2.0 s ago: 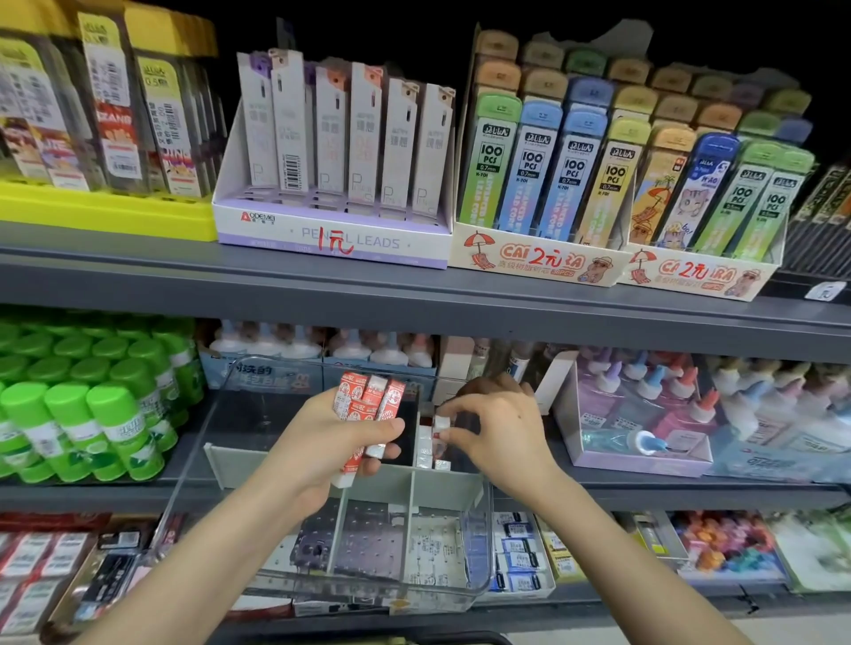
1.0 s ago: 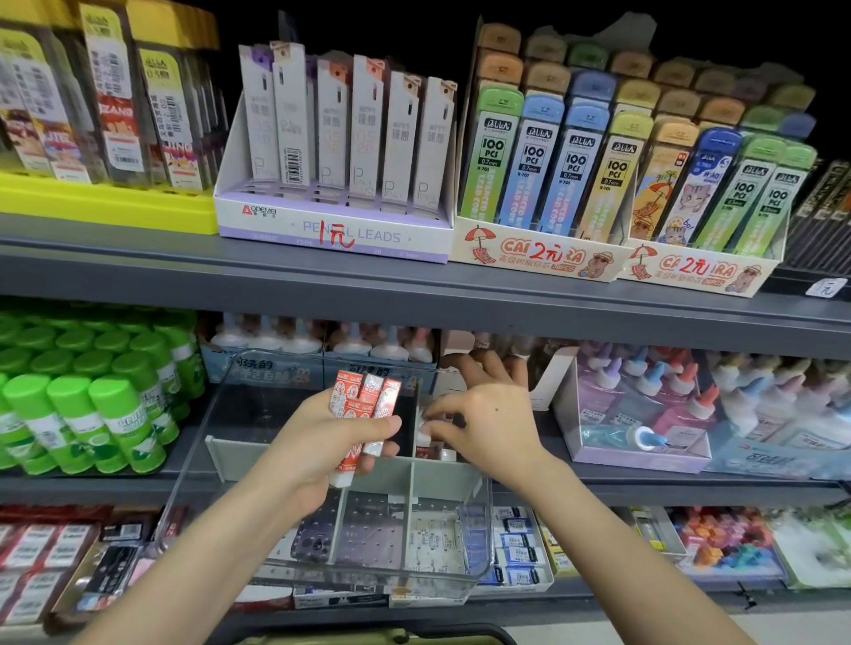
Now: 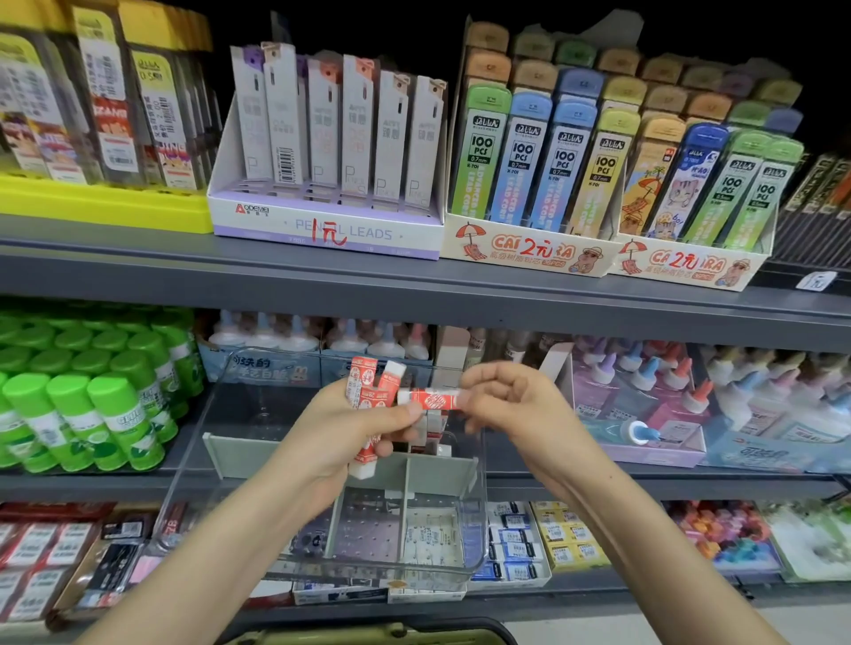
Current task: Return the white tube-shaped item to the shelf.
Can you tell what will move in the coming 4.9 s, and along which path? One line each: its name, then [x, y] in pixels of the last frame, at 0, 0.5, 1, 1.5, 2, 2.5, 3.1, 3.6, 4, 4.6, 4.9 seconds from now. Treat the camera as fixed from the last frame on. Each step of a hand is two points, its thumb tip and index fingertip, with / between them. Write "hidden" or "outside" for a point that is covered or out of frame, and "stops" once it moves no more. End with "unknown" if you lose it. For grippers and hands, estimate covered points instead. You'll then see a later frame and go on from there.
red and white eraser: [433, 399] [451, 414] [425, 427] [447, 440] hidden hidden hidden hidden hidden hidden hidden
red and white eraser: [386, 387] [345, 394] [341, 404] [354, 408] [390, 415] [457, 416] [462, 411] [455, 410] hidden hidden hidden
red and white eraser: [366, 455] [320, 459] [313, 471] [329, 473] [370, 478] [401, 485] [387, 436] [382, 442] [404, 425] [438, 397] [463, 376]
red and white eraser: [360, 382] [321, 388] [316, 397] [329, 404] [363, 410] [407, 425] [388, 389] [383, 392] [393, 394] [394, 369] [404, 369]
left hand: [420, 411]/[413, 400] [380, 416]/[365, 405] [371, 428]/[353, 417] [384, 426]/[379, 418] [394, 444]/[410, 423] [436, 447]/[451, 424] [408, 397]/[407, 388] [406, 406]/[407, 397] [419, 411]/[424, 400] [432, 379]/[427, 379] [431, 378]/[435, 377]
right hand: [453, 401]/[453, 383] [449, 409]/[451, 402] [419, 432]/[410, 406] [460, 432]/[454, 435] [443, 415]/[433, 397] [469, 394]/[459, 399] [454, 386]/[456, 373] [463, 444]/[465, 420] [431, 397]/[431, 380] [451, 426]/[440, 397] [480, 377]/[475, 368]

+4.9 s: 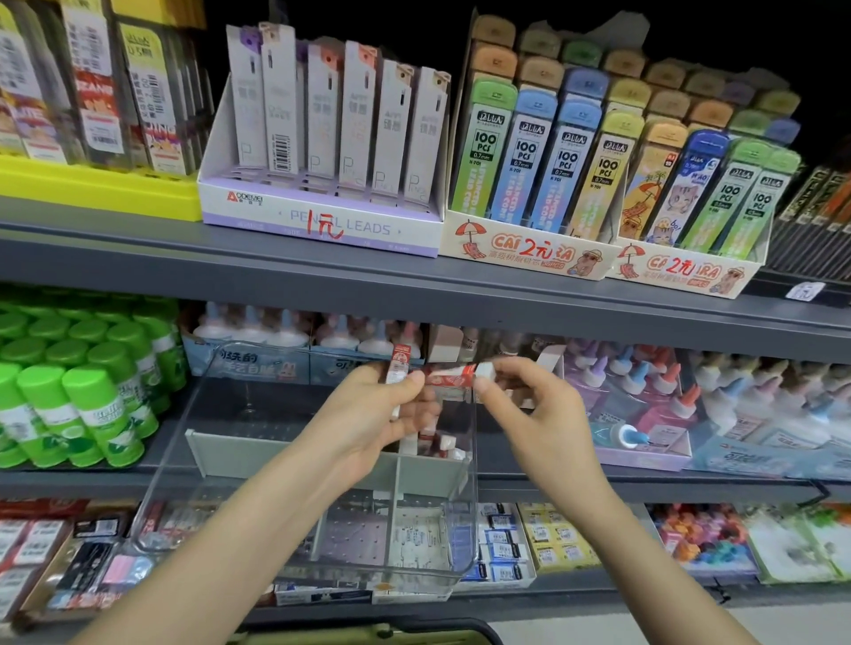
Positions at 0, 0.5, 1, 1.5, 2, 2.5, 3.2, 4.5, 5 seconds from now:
red and white eraser: [457, 376] [443, 424] [441, 425] hidden hidden hidden hidden hidden hidden
red and white eraser: [398, 368] [371, 392] [369, 393] [394, 382] [414, 383] [412, 380] [409, 381] [429, 375] [435, 396]
left hand: [425, 378]/[429, 377] [382, 379]/[395, 388] [378, 384]/[391, 385] [430, 411]/[409, 377] [442, 414]/[414, 363] [440, 399]/[412, 359] [430, 391]/[410, 362] [421, 380]/[426, 373] [439, 395]/[420, 366]
right hand: [475, 378]/[470, 369] [450, 435]/[448, 414] [431, 428]/[437, 393] [441, 413]/[445, 385] [454, 395]/[449, 392] [441, 423]/[443, 379] [450, 423]/[449, 403] [446, 378]/[440, 368] [447, 410]/[433, 390]

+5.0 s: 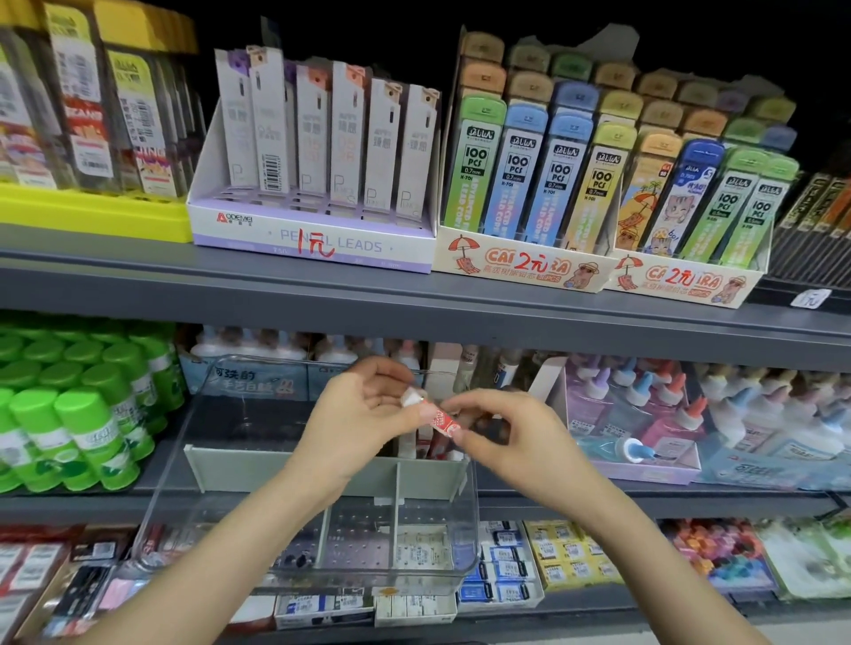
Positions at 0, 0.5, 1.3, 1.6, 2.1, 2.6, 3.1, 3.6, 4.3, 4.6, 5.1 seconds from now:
red and white eraser: [432, 414] [451, 428] [441, 438] [441, 438] [441, 438] hidden hidden hidden hidden hidden hidden
left hand: [437, 412]/[417, 383] [393, 427]/[400, 419] [402, 458]/[424, 450] [401, 459]/[422, 447] [398, 469]/[420, 455] [399, 471]/[420, 452] [396, 461]/[420, 440] [401, 459]/[417, 438] outside outside outside
right hand: [445, 428]/[430, 408] [449, 418]/[453, 393] [453, 476]/[459, 469] [443, 459]/[448, 454] [449, 439]/[452, 449] [415, 429]/[437, 429] [430, 429]/[422, 434] [455, 435]/[449, 425] outside outside outside

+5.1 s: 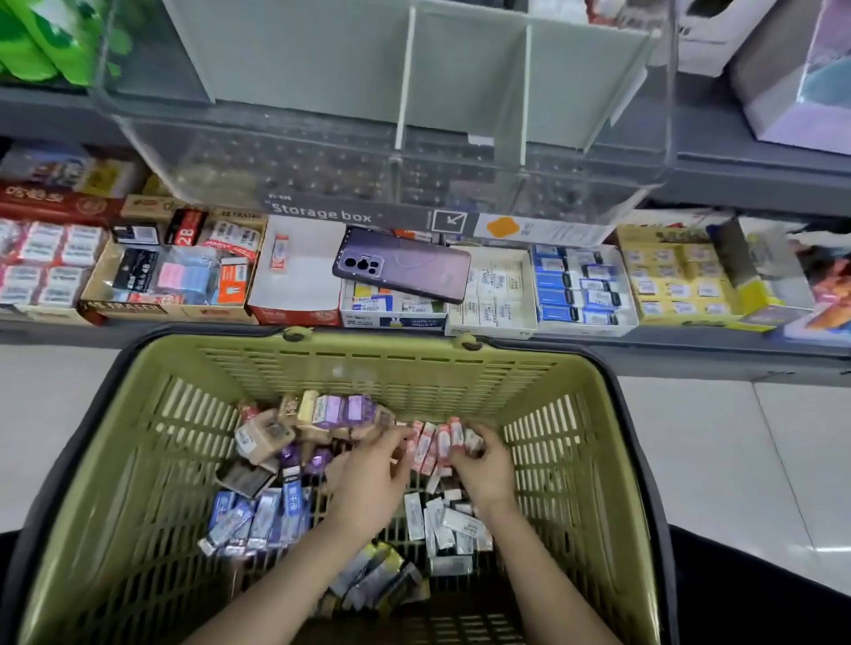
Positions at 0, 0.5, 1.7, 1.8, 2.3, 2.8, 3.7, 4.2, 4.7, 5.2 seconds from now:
red and white eraser: hidden hidden hidden hidden hidden hidden hidden [430, 460] [424, 474] [412, 485]
red and white eraser: hidden [454, 432] [372, 476] [375, 476] [350, 472] [339, 470] [349, 481] stops
red and white eraser: hidden hidden [361, 454] [364, 453] [337, 447] [328, 445] [340, 455] stops
red and white eraser: hidden [442, 439] [352, 454] [355, 451] [329, 446] [318, 444] [331, 453] stops
left hand: [409, 449]/[415, 426] [457, 449]/[436, 430] [386, 466]/[381, 443] [388, 465]/[375, 442] [362, 456]/[362, 442] [349, 452]/[349, 436] [362, 465]/[359, 445] [365, 471]/[361, 454] stops
right hand: [442, 451]/[462, 431] [457, 453]/[462, 441] [458, 488]/[470, 449] [452, 475]/[468, 447] [398, 440]/[428, 424] [393, 459]/[404, 428] [403, 456]/[409, 431] [406, 463]/[429, 429] [404, 489]/[412, 453] [405, 500]/[405, 469]

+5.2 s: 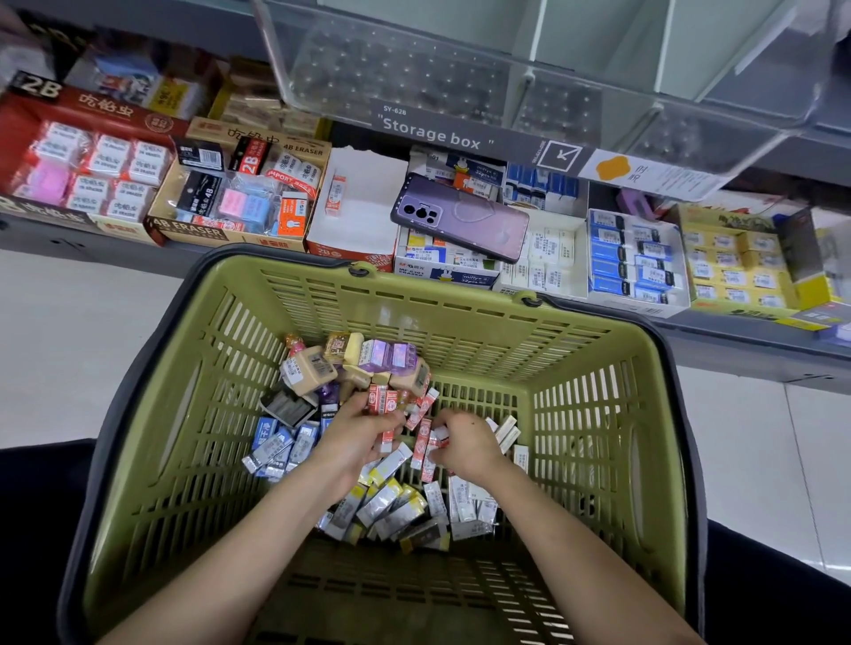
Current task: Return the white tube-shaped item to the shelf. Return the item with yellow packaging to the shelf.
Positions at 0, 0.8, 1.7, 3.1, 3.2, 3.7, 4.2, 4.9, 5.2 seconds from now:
red and white eraser: [439, 436] [555, 368] outside hidden hidden hidden hidden hidden hidden
red and white eraser: [388, 427] [520, 363] outside outside outside outside outside hidden hidden
red and white eraser: [382, 400] [490, 367] outside outside outside outside outside outside outside
red and white eraser: [374, 398] [462, 359] outside outside outside outside outside outside outside
left hand: [402, 417]/[398, 401] [538, 430]/[512, 355] outside outside outside outside outside outside outside
right hand: [431, 449]/[433, 420] [539, 362]/[544, 304] outside outside outside outside outside outside outside

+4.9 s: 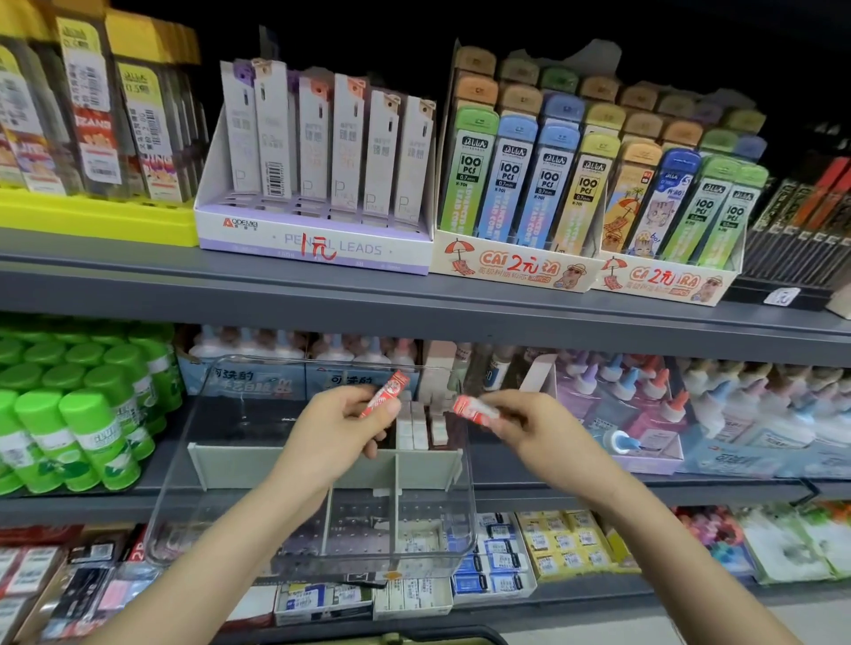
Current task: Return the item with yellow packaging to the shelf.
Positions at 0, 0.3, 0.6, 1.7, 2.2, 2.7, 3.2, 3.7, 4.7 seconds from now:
red and white eraser: [476, 411] [465, 417] [450, 420] hidden hidden hidden hidden hidden hidden
red and white eraser: [386, 395] [397, 397] [396, 397] [478, 414] [492, 425] [464, 422] [471, 422] [454, 423] hidden
left hand: [394, 398]/[398, 399] [388, 407]/[389, 392] [395, 406]/[392, 391] [436, 424]/[454, 404] [424, 450]/[450, 436] [422, 448]/[447, 434] [420, 448]/[447, 435] [423, 448]/[445, 435] [425, 448]/[443, 428]
right hand: [483, 415]/[469, 397] [462, 403]/[463, 388] [447, 398]/[439, 381] [483, 401]/[485, 381] [484, 394]/[483, 379] [447, 421]/[448, 402] [466, 422]/[468, 406] [466, 404]/[466, 408] [452, 446]/[452, 448]

